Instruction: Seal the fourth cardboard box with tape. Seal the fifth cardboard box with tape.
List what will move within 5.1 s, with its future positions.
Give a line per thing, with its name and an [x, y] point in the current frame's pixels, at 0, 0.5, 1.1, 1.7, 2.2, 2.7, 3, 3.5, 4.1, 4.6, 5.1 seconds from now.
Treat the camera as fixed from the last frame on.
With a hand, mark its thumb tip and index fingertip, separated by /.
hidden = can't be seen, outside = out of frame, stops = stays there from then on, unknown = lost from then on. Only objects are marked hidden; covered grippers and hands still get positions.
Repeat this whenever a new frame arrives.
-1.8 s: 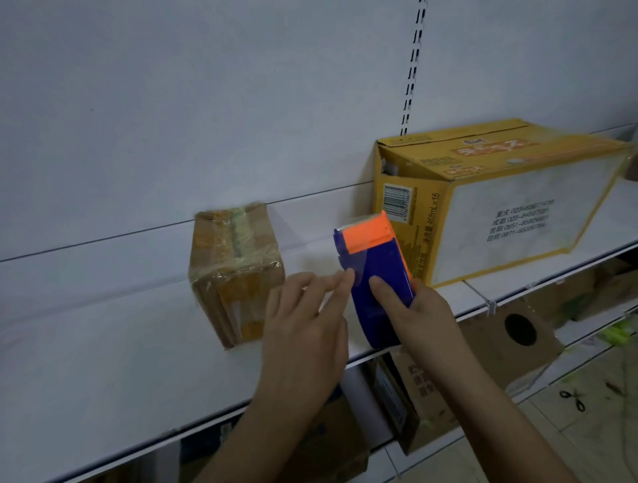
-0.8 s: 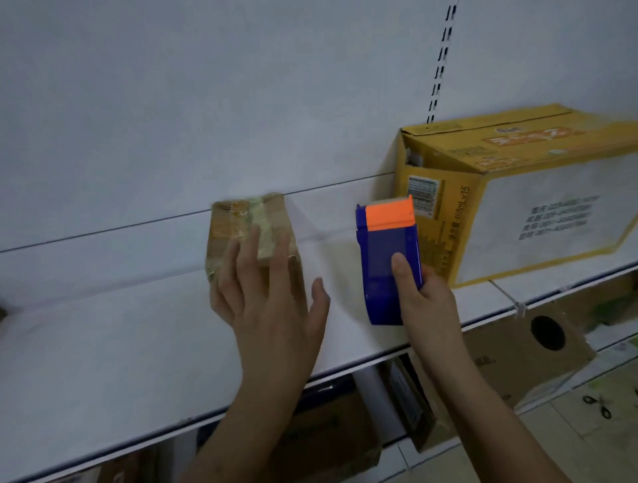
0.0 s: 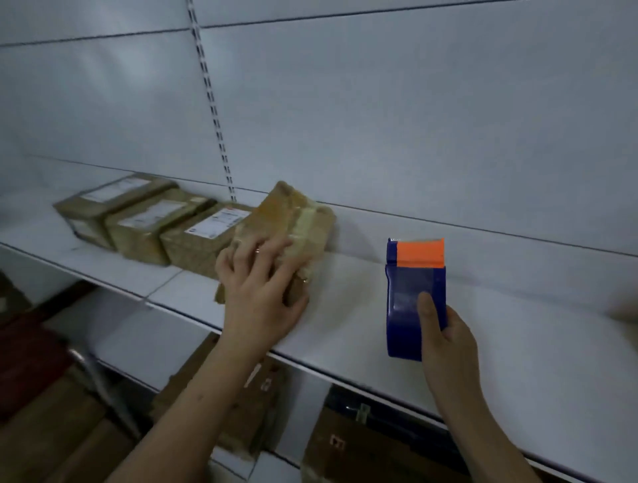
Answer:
blue and orange tape dispenser: [416, 297] [387, 282] [386, 288] outside outside hidden hidden hidden outside outside outside
small brown taped cardboard box: [279, 244] [287, 266] [277, 245] [325, 264] hidden hidden hidden hidden hidden hidden hidden
left hand: [301, 282]/[300, 259] [322, 301]/[297, 266] [303, 269]/[275, 238] [538, 336]/[556, 305] outside outside outside unknown
right hand: [427, 300]/[411, 318] [397, 282]/[379, 298] [393, 293]/[377, 304] outside outside unknown

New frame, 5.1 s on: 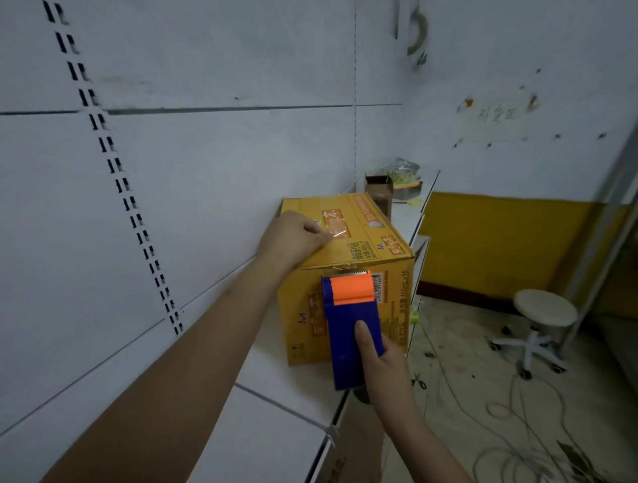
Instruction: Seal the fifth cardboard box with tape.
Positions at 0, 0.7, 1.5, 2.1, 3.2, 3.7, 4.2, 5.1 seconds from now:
blue and orange tape dispenser: [353, 328] [353, 335] [361, 354] [368, 400] [392, 410] [428, 399] [436, 456] [419, 419]
large yellow cardboard box: [344, 271] [344, 271] [346, 274] [347, 273] [365, 283] [381, 277] [375, 279] [373, 278]
left hand: [332, 230]/[324, 232] [360, 270]/[363, 238] [361, 277]/[363, 234] [359, 273]/[364, 234] [345, 289]/[331, 270] [433, 273]/[408, 229] [419, 274]/[399, 235] [421, 285]/[392, 239]
right hand: [359, 323]/[347, 342] [361, 329]/[353, 356] [365, 337]/[371, 375] [372, 382]/[381, 429] [382, 407]/[383, 417] [420, 393]/[424, 413] [425, 447]/[436, 475] [410, 407]/[417, 425]

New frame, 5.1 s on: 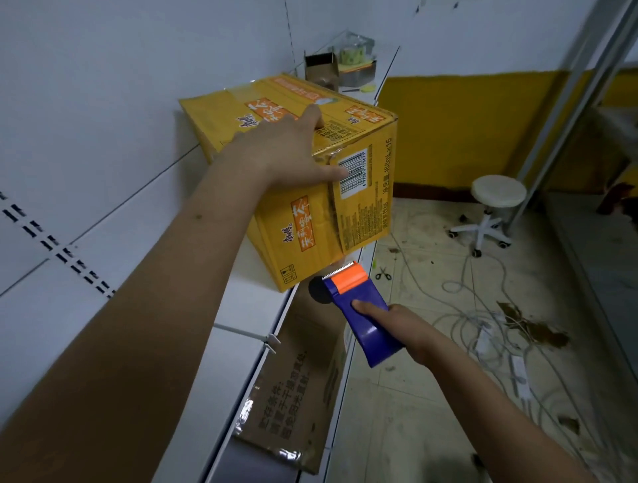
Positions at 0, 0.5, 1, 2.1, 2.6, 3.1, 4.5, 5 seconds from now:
blue and orange tape dispenser: [364, 312] [355, 290] [384, 255] [355, 248] [381, 246] [443, 212] [384, 278] [369, 307]
large yellow cardboard box: [296, 174] [293, 172] [263, 177] [252, 177] [251, 177] [247, 174] [227, 172] [227, 172]
left hand: [351, 175]/[319, 124] [341, 170]/[314, 120] [176, 194]/[182, 164] [268, 115]/[259, 101] [269, 115]/[262, 102] [271, 116]/[271, 113] [326, 317]/[308, 204] [313, 317]/[323, 297]
right hand: [353, 303]/[364, 317] [344, 283]/[356, 298] [370, 271]/[407, 260] [326, 273]/[382, 272] [355, 257]/[413, 263] [412, 210]/[427, 190] [363, 308]/[403, 302] [350, 350]/[382, 322]

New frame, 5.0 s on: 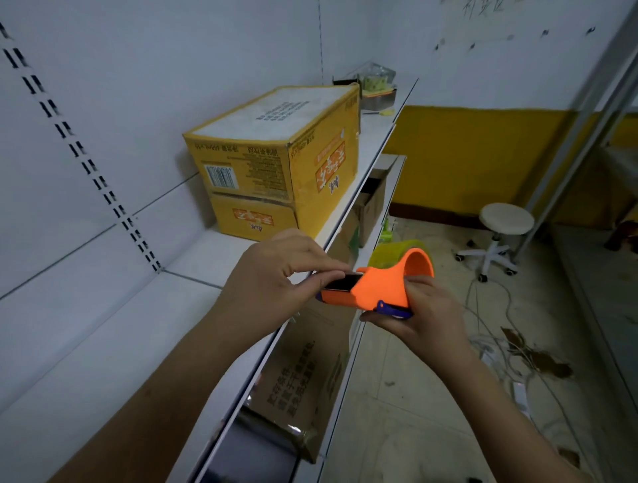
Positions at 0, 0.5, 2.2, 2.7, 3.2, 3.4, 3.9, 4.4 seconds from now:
blue and orange tape dispenser: [381, 285] [397, 282] [374, 256] [374, 244] [374, 229] [368, 229] [362, 218] [356, 219]
large yellow cardboard box: [277, 161] [277, 161] [296, 156] [298, 147] [301, 136] stops
left hand: [340, 270]/[348, 259] [323, 249]/[323, 241] [272, 154]/[255, 131] unknown
right hand: [362, 317]/[390, 300] [386, 293]/[411, 304] [378, 247]/[368, 260] unknown

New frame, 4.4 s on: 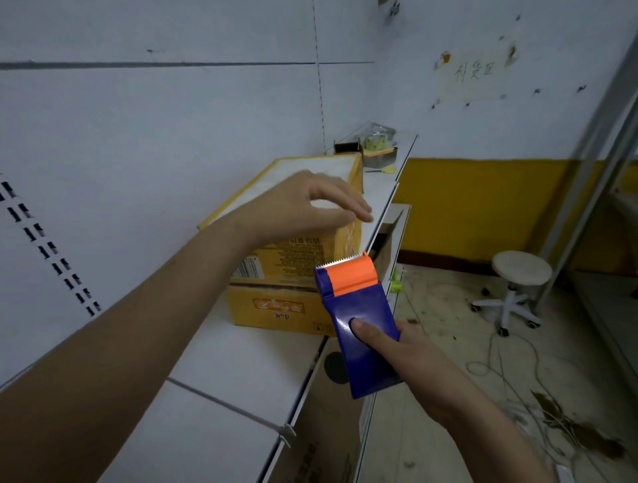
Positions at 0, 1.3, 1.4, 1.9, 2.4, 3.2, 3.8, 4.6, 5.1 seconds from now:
blue and orange tape dispenser: [361, 324] [379, 372] [376, 372] [434, 377] [407, 380] [395, 407] [379, 368] [372, 355] [386, 341]
large yellow cardboard box: [289, 244] [289, 244] [286, 238] [322, 235] [335, 229] [336, 233] [332, 234] [319, 221] [328, 209]
left hand: [351, 216]/[367, 219] [350, 225]/[359, 243] [352, 230]/[366, 210] [383, 238]/[369, 191] [390, 237]/[377, 191] [388, 234]/[371, 191] [379, 236]/[385, 190] [340, 260]/[354, 251] [363, 243]/[374, 244]
right hand: [355, 321]/[348, 325] [367, 359]/[382, 372] [364, 362]/[381, 374] [419, 367]/[441, 381] [395, 370]/[406, 382] [384, 398]/[395, 405] [369, 360]/[383, 373] [358, 347]/[376, 358] [375, 332]/[391, 345]

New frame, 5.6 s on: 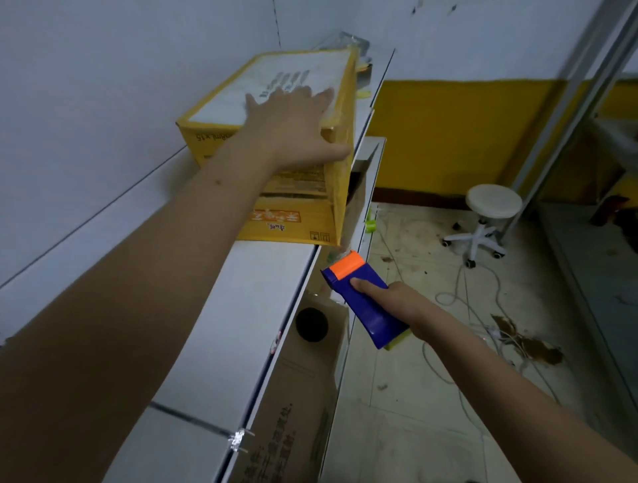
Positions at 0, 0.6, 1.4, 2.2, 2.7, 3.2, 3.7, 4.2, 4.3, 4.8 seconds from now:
blue and orange tape dispenser: [367, 299] [351, 310] [400, 175] [379, 101] [398, 175] [385, 227] [412, 249] [390, 256] [387, 258] [411, 259]
left hand: [351, 144]/[326, 85] [343, 137]/[327, 93] [342, 243]/[356, 249] [287, 188]/[295, 184] [360, 179]/[360, 142] [337, 201]/[345, 189] [343, 219]/[344, 202] [407, 360]/[390, 273] [406, 366]/[388, 281] [379, 294]/[386, 242]
right hand: [353, 280]/[370, 301] [340, 294]/[360, 317] [394, 177]/[418, 189] [362, 102]/[416, 105] [397, 218]/[426, 188] [391, 266]/[413, 238] [405, 256]/[437, 266] [403, 227]/[376, 262] [393, 233]/[368, 263] [411, 251]/[409, 266]

